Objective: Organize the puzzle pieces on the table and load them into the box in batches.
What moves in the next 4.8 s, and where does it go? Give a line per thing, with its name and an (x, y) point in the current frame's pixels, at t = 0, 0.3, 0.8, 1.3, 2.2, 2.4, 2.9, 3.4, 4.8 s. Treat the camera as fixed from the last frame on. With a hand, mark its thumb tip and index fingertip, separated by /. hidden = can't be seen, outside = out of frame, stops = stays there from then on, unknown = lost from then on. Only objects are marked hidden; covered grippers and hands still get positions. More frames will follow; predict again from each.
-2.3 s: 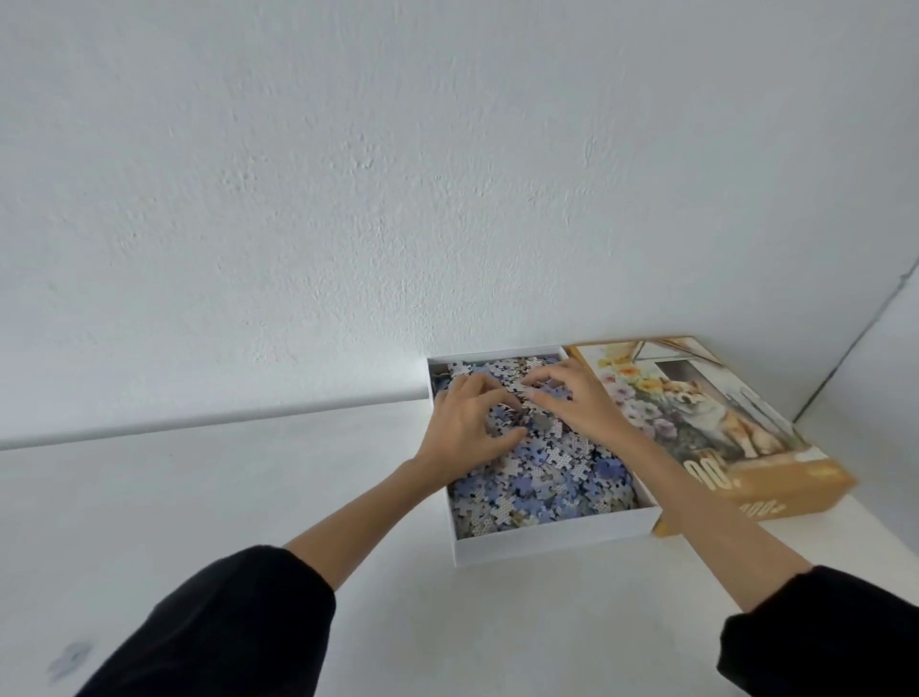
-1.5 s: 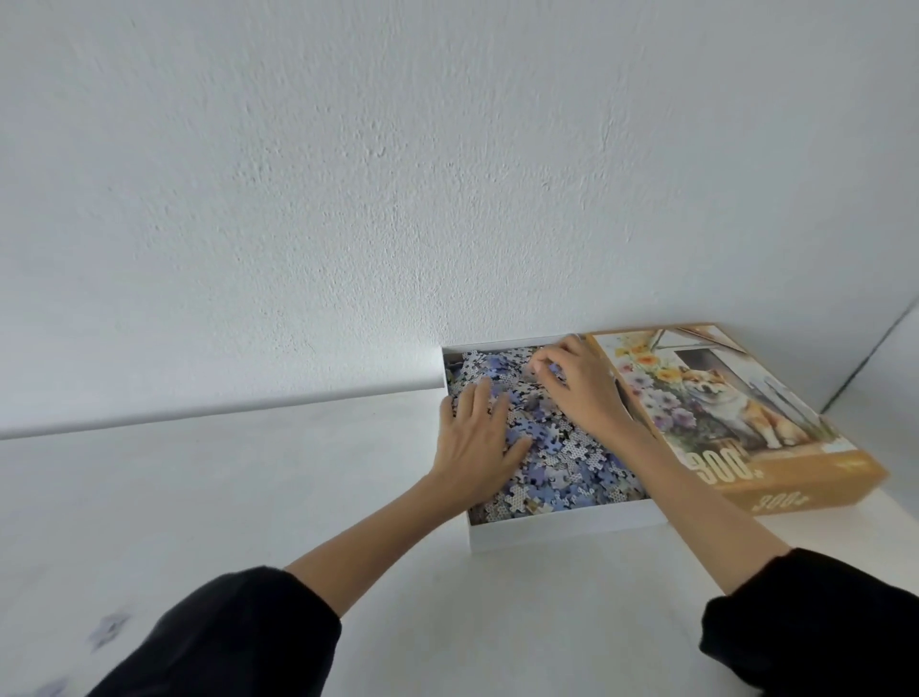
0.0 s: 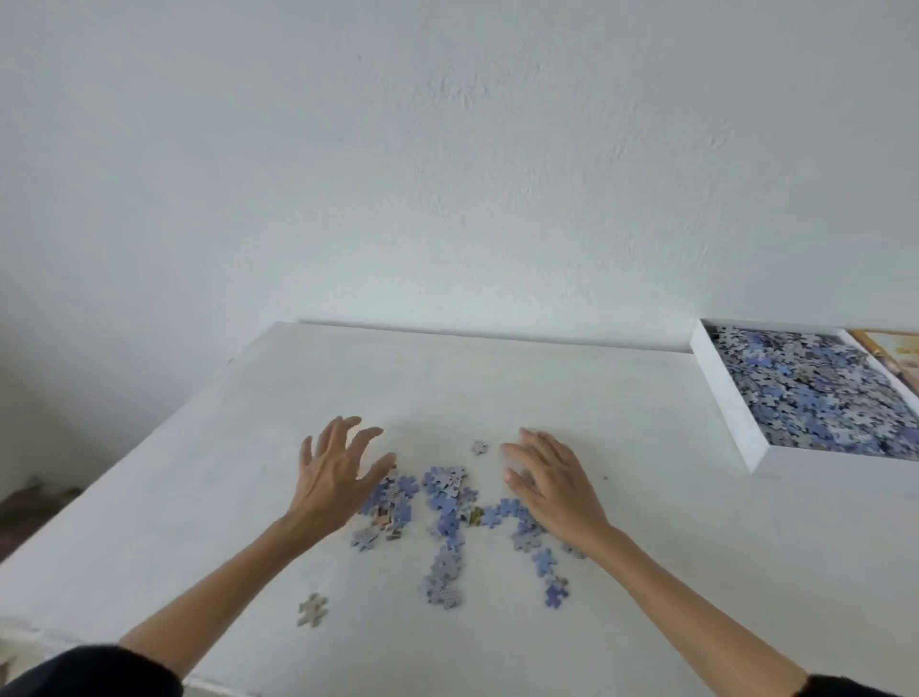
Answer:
bunch of puzzle pieces: (388, 503) (395, 500) (389, 498) (387, 499) (408, 496) (407, 489) (395, 498) (399, 487) (648, 379)
bunch of puzzle pieces: (510, 517) (451, 513) (483, 517) (472, 524) (458, 504) (455, 505) (462, 497) (467, 478) (716, 355)
tan puzzle piece: (312, 609) (312, 609) (312, 609) (353, 583) hidden hidden hidden hidden hidden
left hand: (394, 455)/(380, 434) (403, 493)/(396, 437) (389, 537)/(415, 458) (361, 594)/(392, 477) (411, 557)/(422, 434) (420, 544)/(410, 426) (412, 517)/(422, 473) (405, 484)/(402, 487) (678, 377)/(676, 374)
right hand: (506, 465)/(501, 441) (456, 489)/(463, 449) (465, 490)/(468, 452) (462, 613)/(493, 494) (424, 559)/(456, 439) (421, 557)/(437, 444) (433, 513)/(441, 477) (447, 484)/(449, 461) (693, 359)/(696, 345)

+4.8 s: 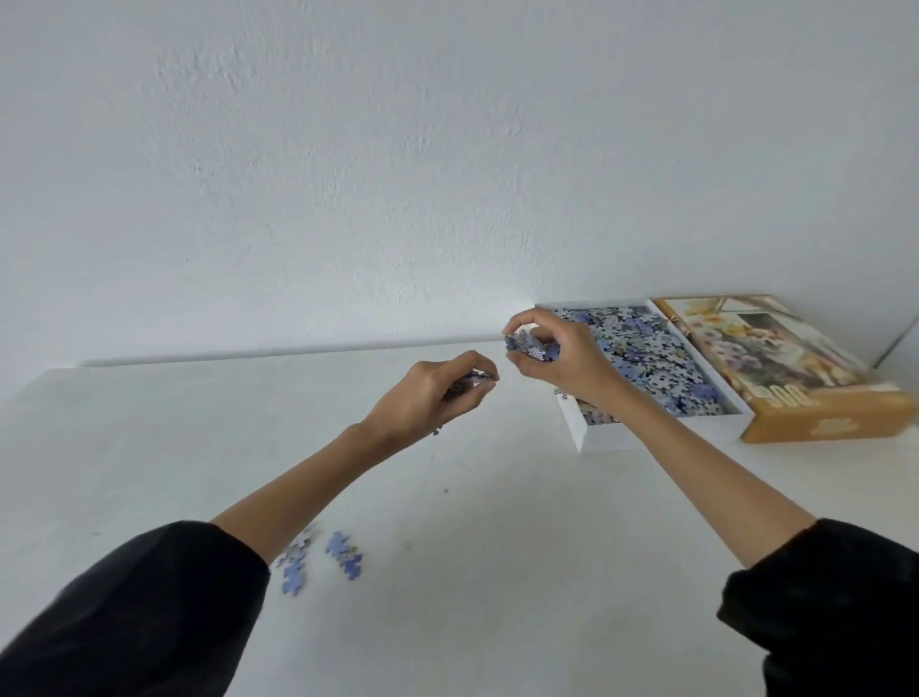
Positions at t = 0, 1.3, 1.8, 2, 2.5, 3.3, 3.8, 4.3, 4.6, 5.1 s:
left hand: (490, 379)/(491, 374) (635, 374)/(634, 378) (529, 375)/(532, 381) (419, 414)/(428, 415) (210, 582)/(234, 551) (156, 645)/(215, 548) (224, 623)/(234, 509) (181, 534)/(211, 526) (184, 545)/(203, 534) (170, 563)/(172, 558)
right hand: (510, 354)/(511, 340) (648, 298)/(632, 325) (572, 331)/(562, 341) (497, 363)/(490, 375) (297, 556)/(297, 546) outside/(309, 631) (273, 571)/(306, 500) (336, 500)/(310, 485) (316, 517)/(311, 508) (326, 500)/(321, 488)

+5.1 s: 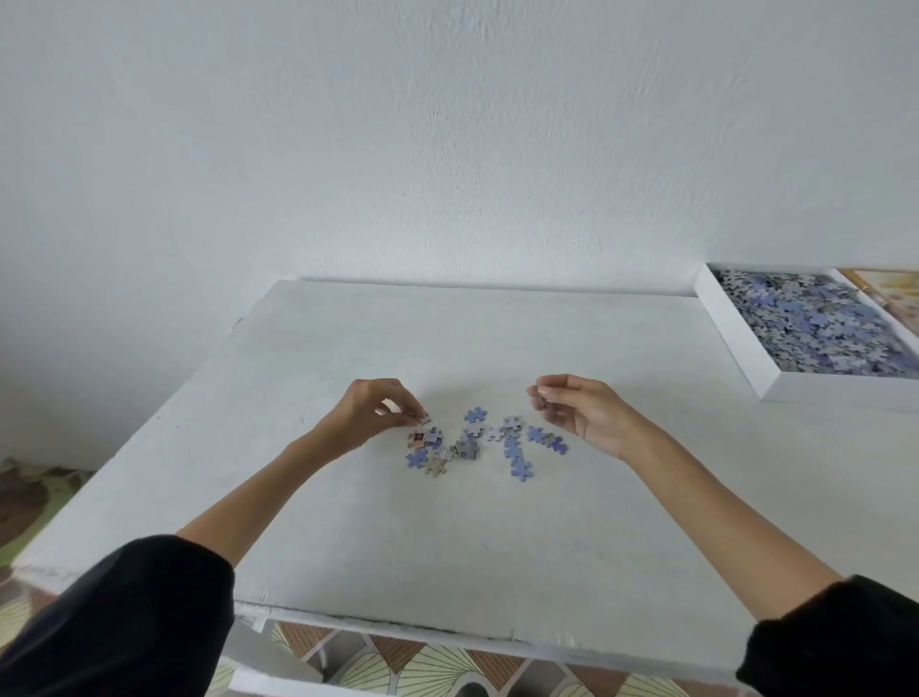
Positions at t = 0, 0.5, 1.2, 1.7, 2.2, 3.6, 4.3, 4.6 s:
handful of puzzle pieces: hidden hidden hidden hidden (430, 377) (426, 409) hidden hidden
handful of puzzle pieces: (541, 398) (542, 404) (543, 413) (577, 409) (577, 421) (563, 418) (505, 430) (513, 426)
left hand: (417, 423)/(430, 415) (395, 396)/(401, 405) (416, 425)/(430, 405) (421, 424)/(425, 411) (429, 391)/(435, 386) (434, 417)/(427, 413) (421, 380)/(428, 410) (428, 433)/(438, 420)
right hand: (540, 395)/(537, 384) (535, 423)/(531, 423) (533, 418)/(545, 417) (557, 403)/(554, 392) (561, 381)/(572, 397) (535, 387)/(536, 381) (465, 438)/(467, 422) (470, 443)/(473, 422)

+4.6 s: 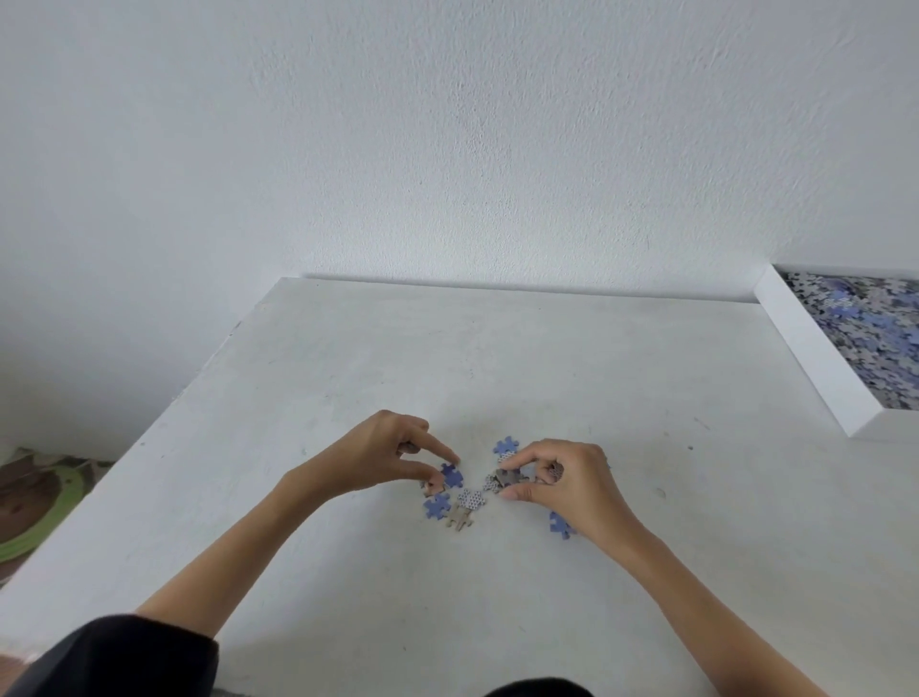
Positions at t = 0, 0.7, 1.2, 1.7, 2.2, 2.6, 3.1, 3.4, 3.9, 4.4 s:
handful of puzzle pieces: hidden (425, 434) (400, 438) (409, 468) (466, 436) (488, 446) (501, 440) (475, 435) (457, 438) (474, 428)
handful of puzzle pieces: (551, 471) (545, 460) (548, 451) (618, 471) (597, 473) (605, 453) (661, 465) (646, 459) (623, 449) (643, 459)
left hand: (450, 478)/(461, 458) (442, 430)/(456, 424) (445, 404)/(414, 432) (472, 435)/(481, 455) (514, 449)/(517, 445) (537, 478)/(532, 451) (529, 449)/(511, 454) (486, 426)/(501, 423) (496, 444)/(506, 426) (502, 450)/(500, 430)
right hand: (500, 490)/(503, 464) (506, 468)/(516, 459) (517, 443)/(521, 453) (589, 408)/(598, 410) (540, 504)/(547, 474) (568, 454)/(590, 452) (649, 424)/(664, 445) (574, 474)/(583, 449) (590, 459)/(624, 463) (620, 429)/(605, 415)

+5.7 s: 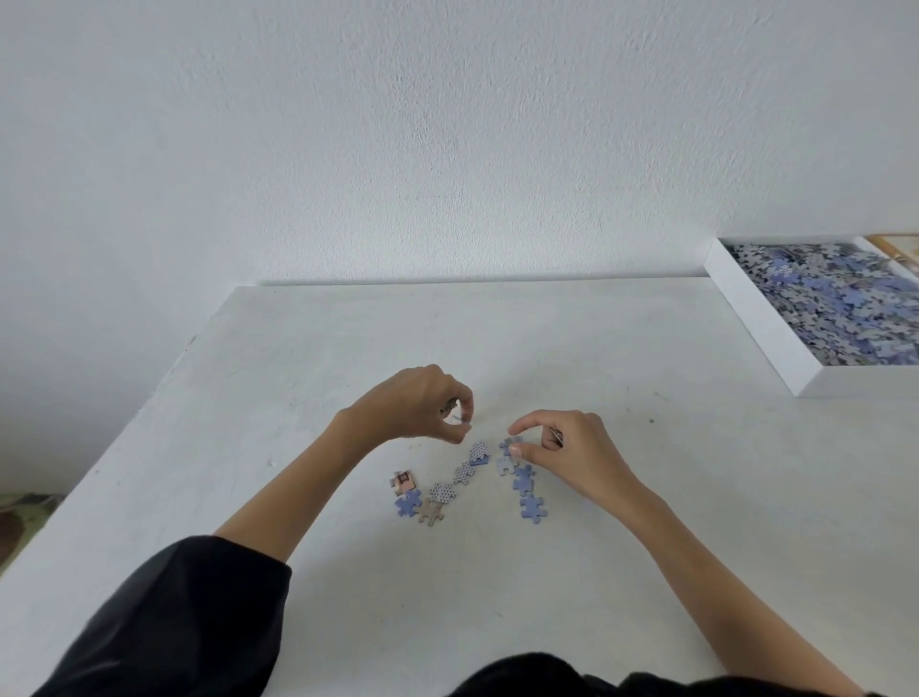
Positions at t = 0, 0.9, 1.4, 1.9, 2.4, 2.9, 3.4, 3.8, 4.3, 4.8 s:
handful of puzzle pieces: (454, 411) (428, 431) (445, 439) (389, 450) (401, 475) (424, 450) (426, 448) (427, 446) (396, 476) (401, 494)
handful of puzzle pieces: (554, 438) (572, 449) (545, 466) (536, 458) (582, 493) (576, 487) (563, 475) (602, 511) (566, 494) (584, 503)
left hand: (467, 421)/(463, 419) (473, 443)/(473, 430) (476, 449)/(461, 448) (414, 437)/(396, 445) (440, 443)/(429, 464) (427, 441)/(451, 455) (471, 476)/(454, 461) (443, 449)/(433, 455) (426, 432)/(450, 451) (435, 529)/(420, 511)
right hand: (508, 444)/(508, 433) (553, 436)/(522, 414) (498, 478)/(498, 457) (511, 464)/(521, 466) (559, 458)/(566, 458) (533, 492)/(524, 482) (554, 479)/(536, 457) (565, 461)/(549, 469) (518, 520)/(537, 509) (543, 456)/(530, 444)

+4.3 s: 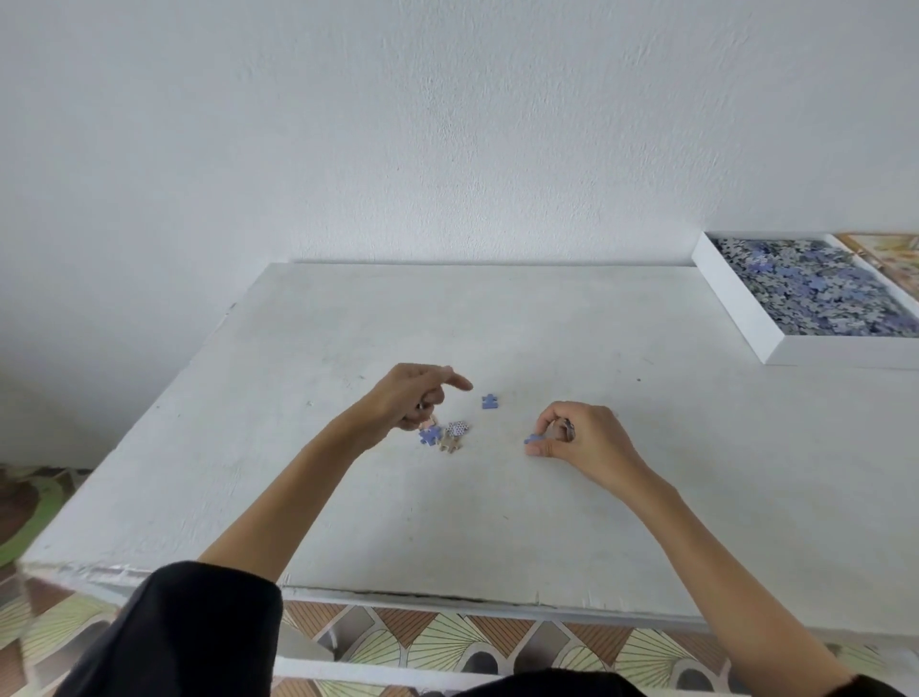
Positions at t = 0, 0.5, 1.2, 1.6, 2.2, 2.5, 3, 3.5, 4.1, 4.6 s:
handful of puzzle pieces: (422, 408) (425, 425) (431, 416) (421, 422) (406, 418) (395, 401) (389, 410) (397, 404) (394, 401) (397, 427)
handful of puzzle pieces: (564, 428) (579, 434) (582, 451) (582, 444) (544, 432) (528, 397) (512, 392) (559, 428) (523, 419) (484, 415)
left hand: (449, 372)/(468, 391) (453, 454)/(441, 441) (448, 417)/(447, 430) (452, 392)/(468, 416) (437, 394)/(451, 393) (438, 403)/(441, 403) (425, 416)/(429, 402) (427, 422)/(420, 415) (402, 401)/(420, 396) (433, 440)/(438, 417)
right hand: (524, 449)/(539, 440) (546, 396)/(535, 387) (568, 413)/(562, 401) (559, 399)/(556, 380) (509, 387)/(514, 399) (485, 403)/(488, 390) (489, 401)/(503, 397) (547, 410)/(535, 422) (481, 428)/(485, 421) (453, 429)/(475, 420)

